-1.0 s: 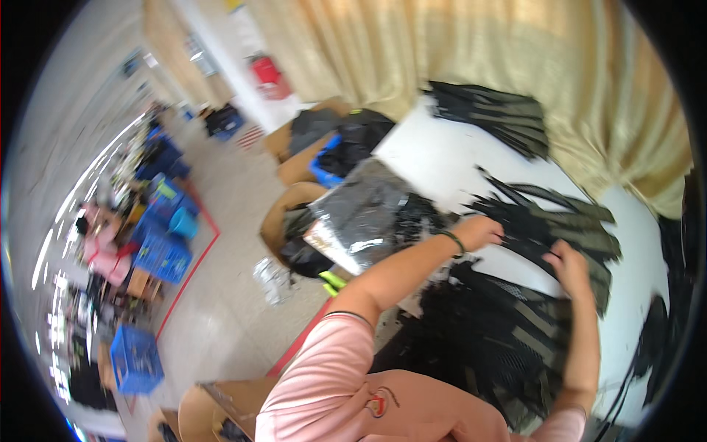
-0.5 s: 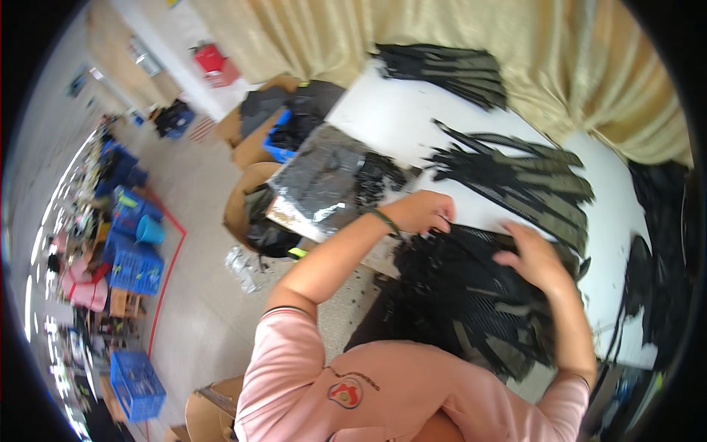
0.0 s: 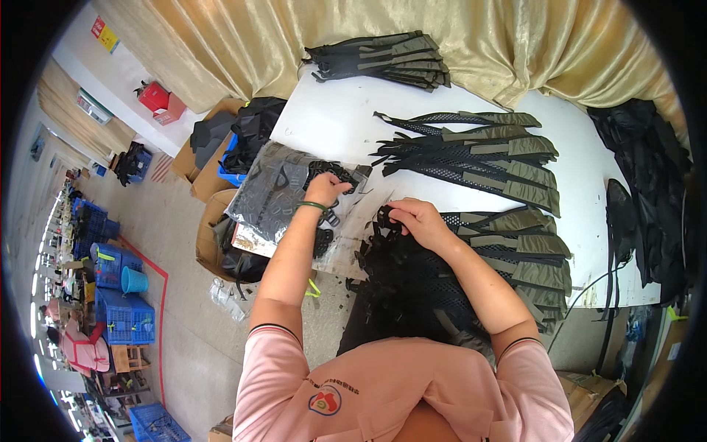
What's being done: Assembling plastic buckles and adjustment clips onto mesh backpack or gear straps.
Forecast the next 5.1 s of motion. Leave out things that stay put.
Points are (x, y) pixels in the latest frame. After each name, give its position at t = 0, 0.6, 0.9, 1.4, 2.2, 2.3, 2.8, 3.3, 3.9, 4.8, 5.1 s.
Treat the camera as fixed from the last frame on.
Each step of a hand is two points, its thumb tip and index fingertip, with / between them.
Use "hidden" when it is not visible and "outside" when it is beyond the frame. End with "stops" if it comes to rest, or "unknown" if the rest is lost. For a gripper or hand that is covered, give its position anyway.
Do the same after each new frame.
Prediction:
black mesh and olive strap: (470, 220) (476, 219) (478, 219) (480, 219) (493, 220) (493, 220) (495, 220) (476, 219) (485, 190) (483, 176) (483, 176)
black plastic buckle: (346, 186) (383, 205) (398, 218) (407, 219) (425, 212) (428, 214) (436, 224) (400, 211) hidden hidden hidden
left hand: (349, 187)/(339, 186) (379, 207)/(379, 196) (395, 220)/(399, 209) (404, 218)/(408, 208) (420, 210)/(417, 209) (421, 211)/(418, 209) (437, 241)/(434, 226) (407, 223)/(403, 205) (427, 195)/(424, 202) (357, 192)/(346, 187) (356, 190)/(351, 188)
right hand: (396, 214)/(389, 208) (405, 208)/(401, 211) (413, 219)/(408, 222) (416, 231)/(413, 227) (430, 229)/(435, 220) (431, 227)/(440, 218) (443, 220)/(445, 212) (473, 182)/(473, 173) (514, 198)/(523, 186) (399, 219)/(393, 212) (401, 210)/(397, 205)

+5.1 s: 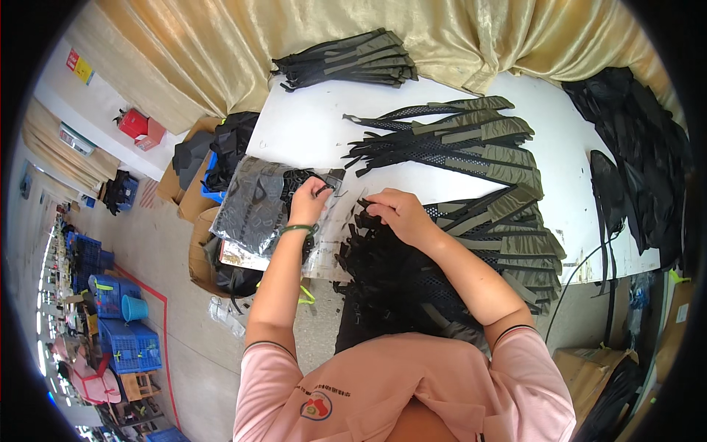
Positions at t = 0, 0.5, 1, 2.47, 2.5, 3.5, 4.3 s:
black mesh and olive strap: (456, 208) (463, 211) (463, 212) (478, 209) (479, 210) (445, 159) (450, 150)
black mesh and olive strap: hidden hidden hidden hidden hidden (439, 214) (459, 174)
black plastic buckle: (323, 189) (369, 217) (378, 218) (406, 216) (407, 216) hidden hidden
left hand: (331, 195)/(325, 194) (364, 219)/(368, 205) (375, 216)/(382, 204) (400, 223)/(396, 214) (402, 226)/(399, 216) (388, 169)/(386, 153) (377, 186)/(383, 190)
right hand: (373, 210)/(368, 205) (385, 222)/(380, 220) (392, 229)/(391, 223) (404, 227)/(414, 216) (405, 227)/(415, 216) (467, 177)/(470, 161) (503, 175)/(507, 165)

